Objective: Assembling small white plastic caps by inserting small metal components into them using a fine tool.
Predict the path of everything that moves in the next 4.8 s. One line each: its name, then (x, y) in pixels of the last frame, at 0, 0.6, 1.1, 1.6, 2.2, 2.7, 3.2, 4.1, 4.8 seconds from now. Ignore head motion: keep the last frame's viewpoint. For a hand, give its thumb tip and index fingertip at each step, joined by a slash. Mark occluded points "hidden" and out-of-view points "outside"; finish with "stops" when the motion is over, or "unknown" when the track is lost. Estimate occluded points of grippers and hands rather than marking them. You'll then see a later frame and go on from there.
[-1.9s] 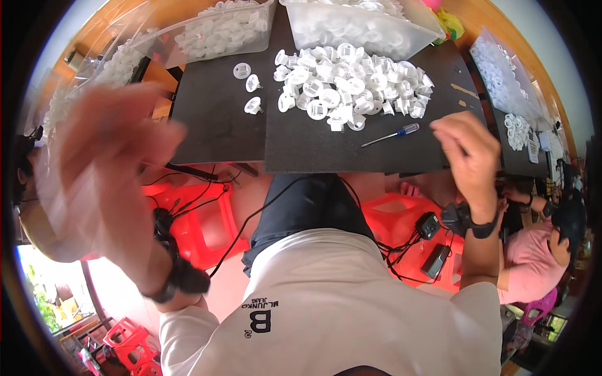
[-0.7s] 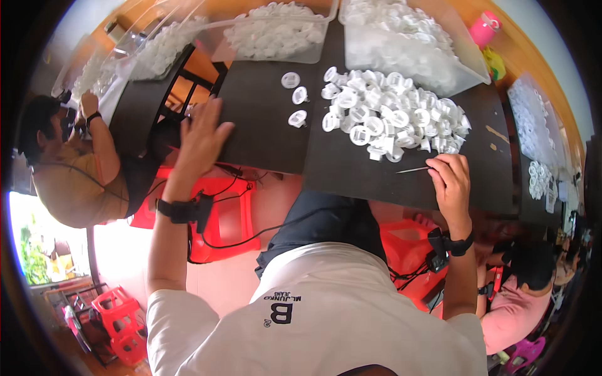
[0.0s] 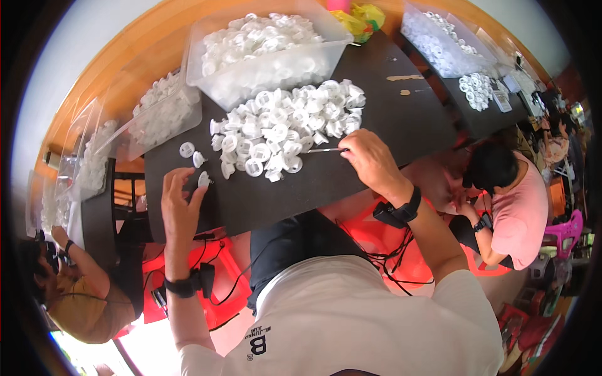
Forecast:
blue-handled screwdriver: (335, 149) (335, 146) (332, 143) (320, 155) (332, 160) stops
left hand: (203, 186)/(195, 172) (153, 198)/(165, 203) (189, 186)/(185, 166) (185, 184)/(174, 162) (163, 198)/(151, 181) (147, 200)/(135, 183) (157, 185)/(145, 165) (445, 204)/(461, 144) (472, 154)/(472, 153)
right hand: (345, 154)/(346, 149) (341, 149)/(349, 148) (333, 148)/(337, 145) (328, 157)/(330, 156) (442, 142)/(441, 137) (419, 142)/(417, 141) (413, 137)/(411, 136) (493, 172)/(482, 158) (463, 171)/(487, 151)

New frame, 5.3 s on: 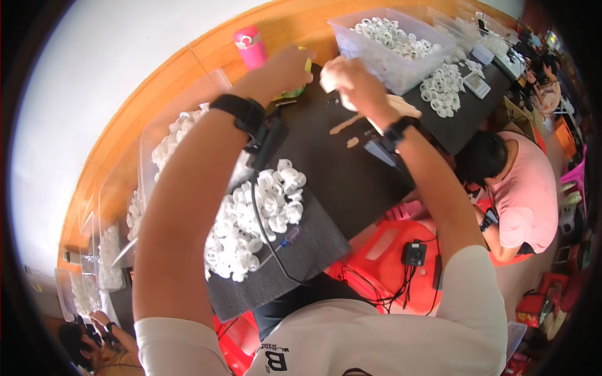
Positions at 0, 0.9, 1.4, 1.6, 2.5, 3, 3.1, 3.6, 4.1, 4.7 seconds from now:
beige cloth: (337, 79) (348, 89) (321, 90) (317, 81) (315, 87) (317, 88) (314, 88) (315, 85) (349, 94) (354, 164)
yellow plastic bag: (295, 83) (271, 69) (274, 68) (276, 66) (282, 69) stops
left hand: (314, 78)/(315, 56) (303, 77)/(295, 63) (297, 68)/(284, 50) (301, 67)/(288, 50) (276, 61)/(252, 46) (280, 61)/(242, 46) (281, 59)/(243, 44) (264, 79)/(236, 46) (189, 184)/(171, 129) (166, 311)/(143, 268)
right hand: (346, 88)/(340, 76) (309, 95)/(304, 84) (324, 101)/(317, 98) (312, 77)/(312, 74) (299, 87)/(296, 84) (299, 86)/(295, 82) (300, 86)/(295, 82) (313, 87)/(309, 86) (352, 87)/(342, 81) (341, 182)/(328, 179)

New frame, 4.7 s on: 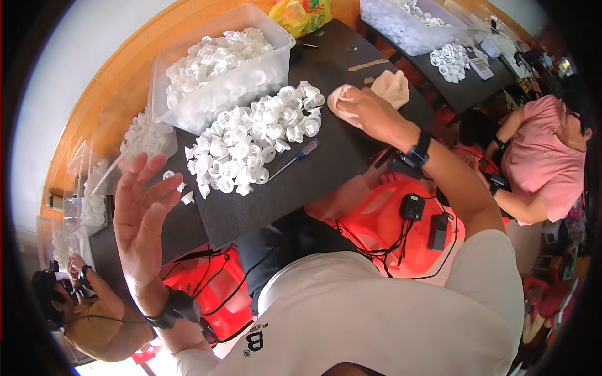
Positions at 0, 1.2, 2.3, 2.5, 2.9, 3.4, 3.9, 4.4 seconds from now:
beige cloth: (369, 97) (418, 132) (428, 150) (434, 169) (330, 217) (160, 277) (171, 243) (157, 210)
left hand: (158, 201)/(142, 152) (163, 235)/(155, 203) (189, 272)/(175, 234) (262, 264)/(258, 218) (264, 222)/(282, 184) (148, 270)/(128, 255) (200, 228)/(183, 207) (161, 209)/(149, 195)
right hand: (354, 112)/(343, 107) (426, 119)/(427, 117) (451, 139)/(440, 128) (453, 144)/(444, 133) (338, 201)/(322, 184) (196, 266)/(174, 256) (229, 242)/(212, 239) (239, 246)/(223, 244)

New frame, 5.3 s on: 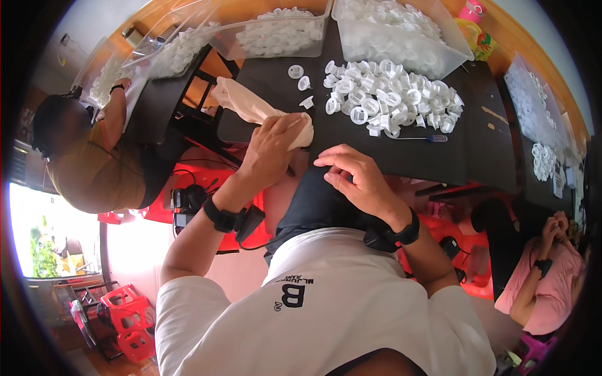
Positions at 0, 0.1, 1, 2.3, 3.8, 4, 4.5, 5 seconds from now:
beige cloth: (263, 113) (264, 115) (331, 199) (498, 179) hidden hidden hidden hidden
left hand: (290, 147)/(303, 119) (287, 151)/(300, 122) (325, 192)/(327, 183) (377, 191)/(379, 184) (329, 181)/(337, 177) (329, 197)/(342, 192) (280, 101)/(287, 88) (279, 103)/(283, 91)
right hand: (330, 176)/(320, 164) (331, 176)/(322, 164) (359, 206)/(356, 190) (496, 173)/(492, 171) (514, 201)/(515, 195) (519, 182)/(519, 177) (424, 139)/(426, 134) (429, 140)/(427, 137)

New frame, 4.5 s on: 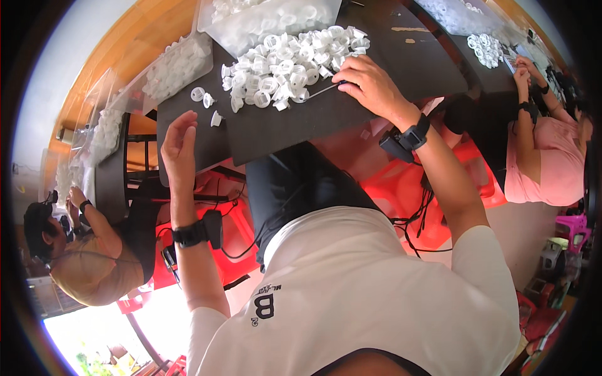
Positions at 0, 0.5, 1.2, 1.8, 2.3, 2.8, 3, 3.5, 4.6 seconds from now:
blue-handled screwdriver: (333, 86) (333, 93) (344, 88) (341, 91) (334, 97) (313, 69) (294, 76) (287, 57) (295, 66)
white plastic cap: (216, 119) (216, 119) (216, 119) (216, 119) (215, 121) (239, 81) (255, 78) (262, 64) (265, 79)
left hand: (193, 128)/(193, 113) (196, 130)/(194, 118) (215, 128)/(206, 108) (211, 133)/(202, 115) (220, 130)/(216, 110) (239, 87)/(244, 71) (253, 84)/(260, 69) (269, 74)/(263, 59) (268, 87)/(265, 75)
right hand: (341, 87)/(339, 82) (345, 85)/(342, 83) (357, 84)/(347, 77) (352, 87)/(348, 82) (347, 92)/(347, 89) (310, 85)/(312, 67) (277, 85)/(275, 64) (275, 73)/(274, 59) (272, 86)/(271, 73)

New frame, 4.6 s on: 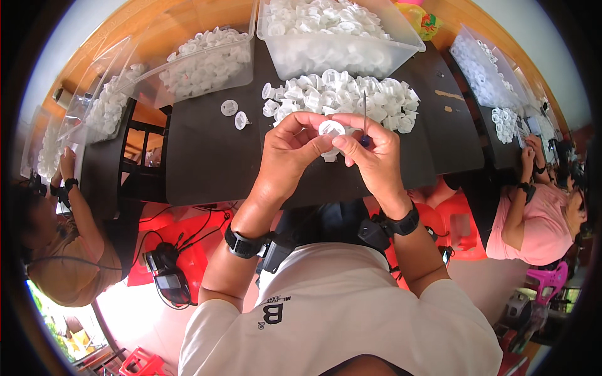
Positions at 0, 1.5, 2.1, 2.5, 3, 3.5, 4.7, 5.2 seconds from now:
blue-handled screwdriver: (365, 127) (351, 164) (362, 146) (357, 151) (354, 154) (352, 159) (340, 162) (346, 171)
white plastic cap: (331, 131) (329, 162) (328, 147) (325, 153) (325, 153) (327, 156) (320, 161) (326, 166)
left hand: (328, 137)/(326, 121) (322, 158)/(322, 154) (325, 153)/(325, 134) (328, 161)/(328, 140) (328, 161)/(329, 142) (329, 166)/(328, 146) (321, 167)/(322, 150) (326, 170)/(327, 154)
right hand: (333, 138)/(333, 121) (328, 171)/(334, 154) (326, 163)/(341, 144) (328, 164)/(338, 147) (329, 162)/(339, 147) (331, 166)/(338, 150) (326, 170)/(332, 156) (330, 174)/(336, 162)

